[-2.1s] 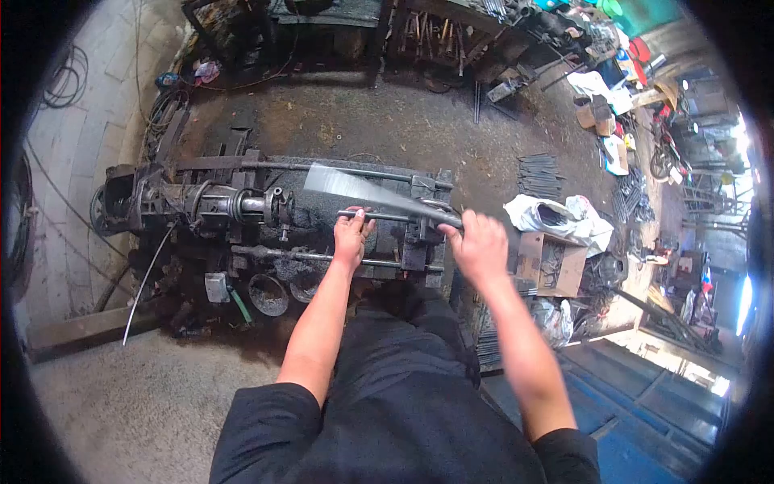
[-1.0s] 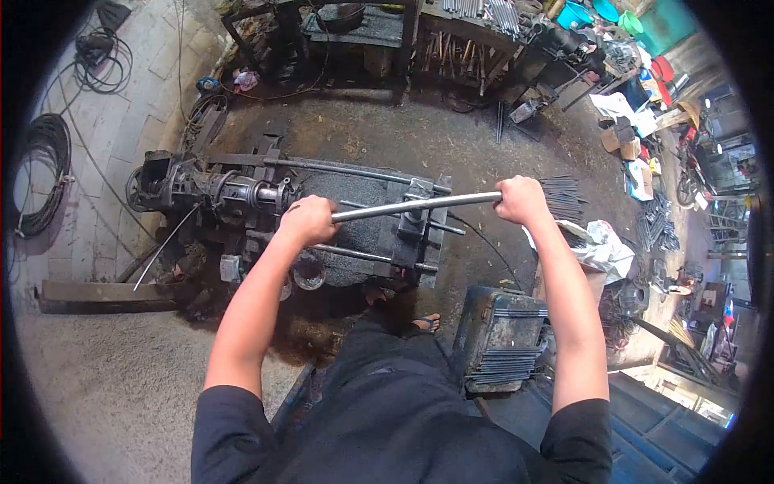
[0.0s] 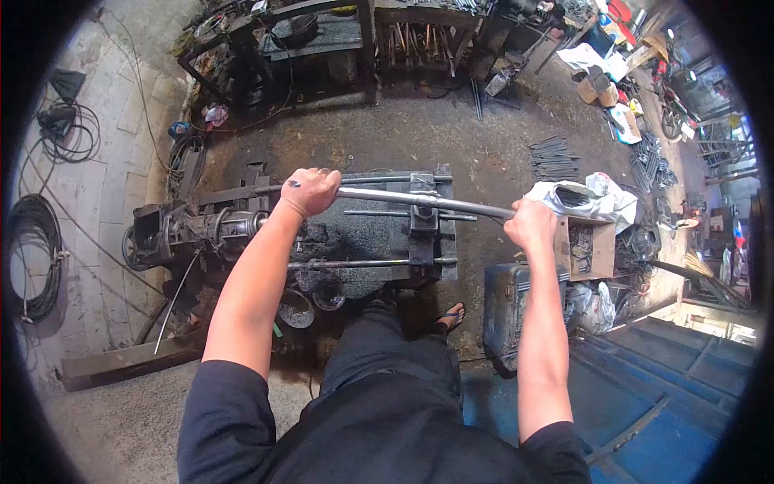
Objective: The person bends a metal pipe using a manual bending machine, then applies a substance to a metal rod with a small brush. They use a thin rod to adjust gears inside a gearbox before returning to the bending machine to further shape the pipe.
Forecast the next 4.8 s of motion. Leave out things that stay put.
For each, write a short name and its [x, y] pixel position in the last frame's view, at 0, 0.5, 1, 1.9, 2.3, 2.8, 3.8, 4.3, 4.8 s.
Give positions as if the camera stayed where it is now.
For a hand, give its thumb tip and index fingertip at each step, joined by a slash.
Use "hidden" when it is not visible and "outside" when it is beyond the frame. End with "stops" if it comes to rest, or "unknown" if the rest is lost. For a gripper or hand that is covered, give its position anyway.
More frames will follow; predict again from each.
left hand: [334, 190]/[328, 183] [334, 186]/[331, 182] [375, 226]/[365, 205] [343, 200]/[342, 187] [334, 196]/[329, 190] [336, 203]/[326, 190] [338, 176]/[335, 169] [339, 192]/[338, 172] [416, 278]/[408, 274]
right hand: [517, 219]/[516, 214] [512, 223]/[515, 213] [501, 221]/[521, 214] [513, 223]/[513, 218] [511, 218]/[514, 212] [512, 219]/[515, 209] [511, 231]/[516, 226] [450, 283]/[459, 265] [419, 271]/[426, 269]

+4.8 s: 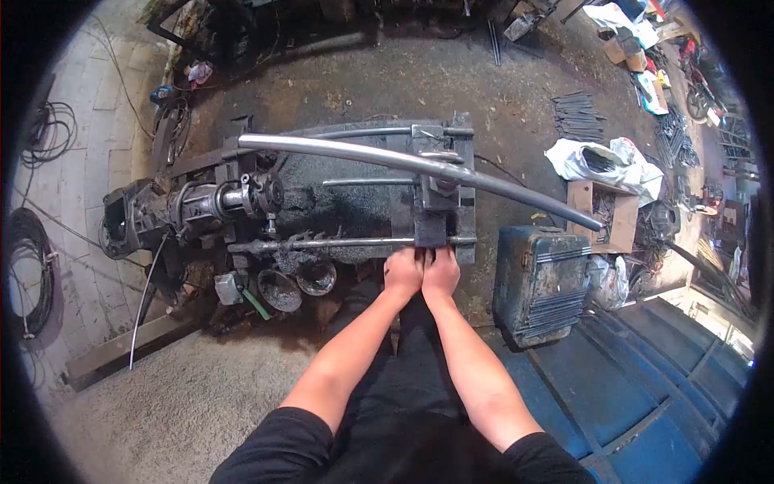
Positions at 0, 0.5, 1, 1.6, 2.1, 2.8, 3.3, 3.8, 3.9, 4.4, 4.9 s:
small thin brush: hidden hidden [432, 265] [402, 305] [380, 284] [374, 229] [364, 212] stops
short brownish metal stick: hidden hidden hidden [366, 238] [341, 179] stops
left hand: [422, 256]/[413, 251] [421, 250]/[412, 237] [422, 248]/[411, 240] [358, 255]/[356, 244] [330, 181]/[333, 175] stops
right hand: [427, 249]/[435, 246] [427, 265]/[431, 257] [428, 274]/[433, 265] [412, 327]/[405, 326] [387, 306]/[386, 306] [378, 253]/[377, 249] [370, 235]/[369, 232] stops

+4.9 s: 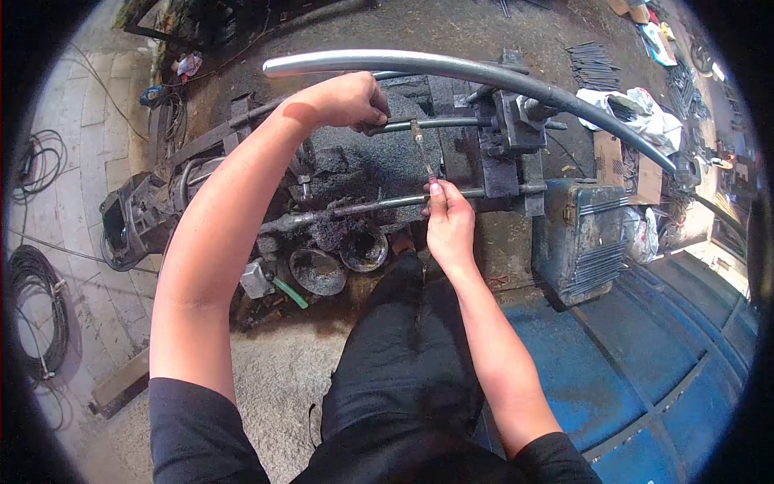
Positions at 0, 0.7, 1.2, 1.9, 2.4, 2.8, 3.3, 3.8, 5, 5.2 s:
small thin brush: [424, 159] [424, 159] [423, 172] [404, 148] [393, 159] [415, 164] [337, 242] [320, 279] [412, 159] [409, 155]
short brownish metal stick: [394, 126] [395, 127] [391, 127] [376, 232] hidden hidden hidden hidden [468, 185] [468, 185]
left hand: [380, 121]/[380, 120] [381, 121]/[382, 121] [381, 121]/[379, 122] [373, 249]/[371, 235] [451, 225]/[451, 219] [466, 199]/[467, 176] [430, 273]/[423, 254] [299, 296]/[298, 292] [354, 218]/[352, 211] [347, 188]/[347, 180]
right hand: [433, 185]/[429, 186] [433, 185]/[428, 187] [431, 195]/[428, 195] [418, 172]/[417, 172] [412, 176]/[412, 174] [422, 190]/[422, 184] [364, 256]/[366, 244] [343, 296]/[338, 285] [421, 183]/[419, 175] [424, 182]/[423, 173]

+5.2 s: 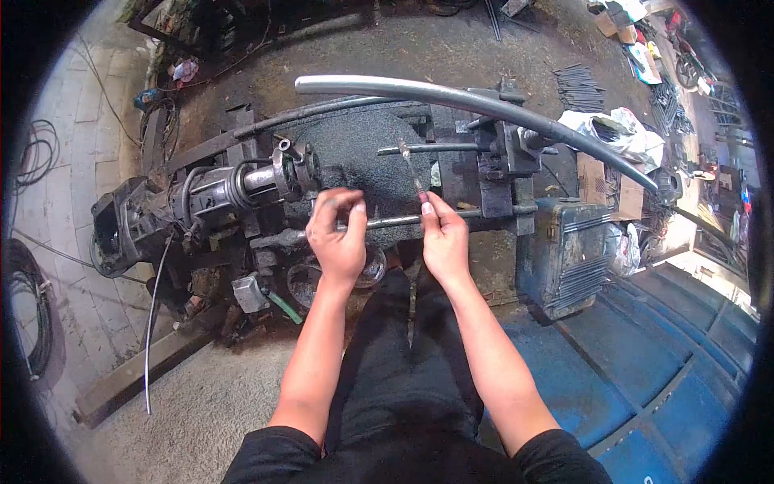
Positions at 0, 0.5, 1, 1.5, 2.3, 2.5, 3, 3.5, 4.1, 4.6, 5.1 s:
small thin brush: [414, 177] [418, 182] [404, 172] [418, 183] [426, 183] [425, 183] [428, 182] [421, 176] [428, 190] [428, 189] [425, 169]
left hand: [359, 206]/[359, 198] [364, 220]/[365, 212] [377, 226]/[378, 219] [380, 216]/[380, 208] [394, 228]/[394, 220] [394, 229]/[394, 221] [400, 232]/[400, 224] [402, 234]/[403, 228] stops
right hand: [428, 202]/[425, 194] [428, 212]/[427, 201] [414, 203]/[411, 192] [430, 215]/[428, 206] [437, 213]/[435, 206] [438, 215]/[436, 208] [441, 216]/[438, 207] [436, 203]/[433, 197] [441, 218]/[436, 212] [441, 216]/[437, 210] [435, 202]/[429, 198]

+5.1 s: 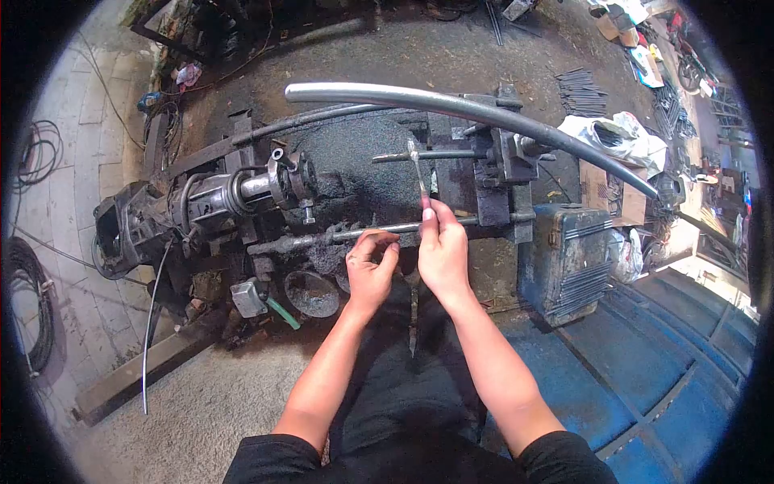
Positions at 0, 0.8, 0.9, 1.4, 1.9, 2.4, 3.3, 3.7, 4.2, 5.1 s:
small thin brush: [420, 177] [416, 235] [387, 203] [436, 253] hidden hidden hidden hidden hidden hidden
long thin metal rod: [149, 323] [149, 323] [149, 323] [149, 323] [149, 323] [149, 323] [158, 326] [135, 322] [123, 292] [125, 283]
left hand: [395, 246]/[395, 239] [427, 269]/[429, 264] [430, 275]/[431, 268] [428, 271]/[426, 266] [467, 264]/[461, 249] [465, 261]/[463, 231] [159, 355]/[154, 346] [107, 331]/[96, 325] [94, 244]/[89, 233] [95, 255]/[89, 241]
right hand: [428, 211]/[424, 206] [435, 263]/[434, 243] [416, 238]/[412, 214] [447, 282]/[451, 269] [483, 261]/[496, 242] [475, 264]/[477, 240] [154, 355]/[166, 342] [110, 314]/[113, 309] [104, 287]/[109, 279] [114, 291]/[118, 281]

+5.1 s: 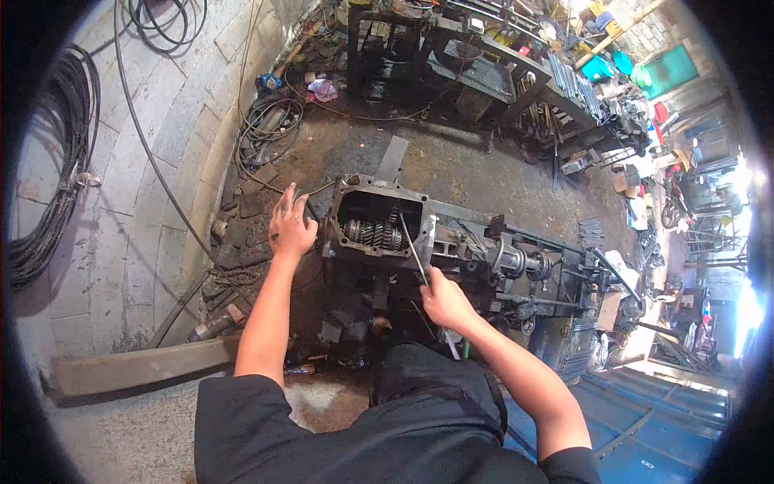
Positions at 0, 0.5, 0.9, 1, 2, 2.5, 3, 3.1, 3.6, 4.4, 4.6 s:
long thin metal rod: [427, 283] [446, 240] [381, 182] [363, 188] [502, 330] [499, 334] [492, 324] [493, 327] [478, 329] [441, 326] [441, 326]
green switch lever: [466, 345] [466, 345] [466, 345] [466, 345] [466, 345] [466, 345] [466, 345] [466, 345] [466, 345] [467, 340] [500, 341]
left hand: [306, 218]/[305, 196] [314, 207]/[309, 191] [316, 212]/[308, 198] [317, 212]/[309, 198] [459, 309]/[463, 297] [489, 326]/[497, 314] [487, 314]/[497, 301] [482, 318]/[499, 304] [480, 338]/[486, 322] [475, 344]/[467, 349] [507, 338]/[497, 340]
right hand: [427, 286]/[431, 279] [460, 250]/[459, 245] [385, 209]/[388, 211] [368, 221]/[370, 220] [504, 329]/[495, 330] [502, 333]/[493, 333] [493, 314]/[485, 318] [492, 315]/[484, 319] [549, 305]/[515, 304] [604, 303]/[602, 294] [603, 292]/[611, 283]

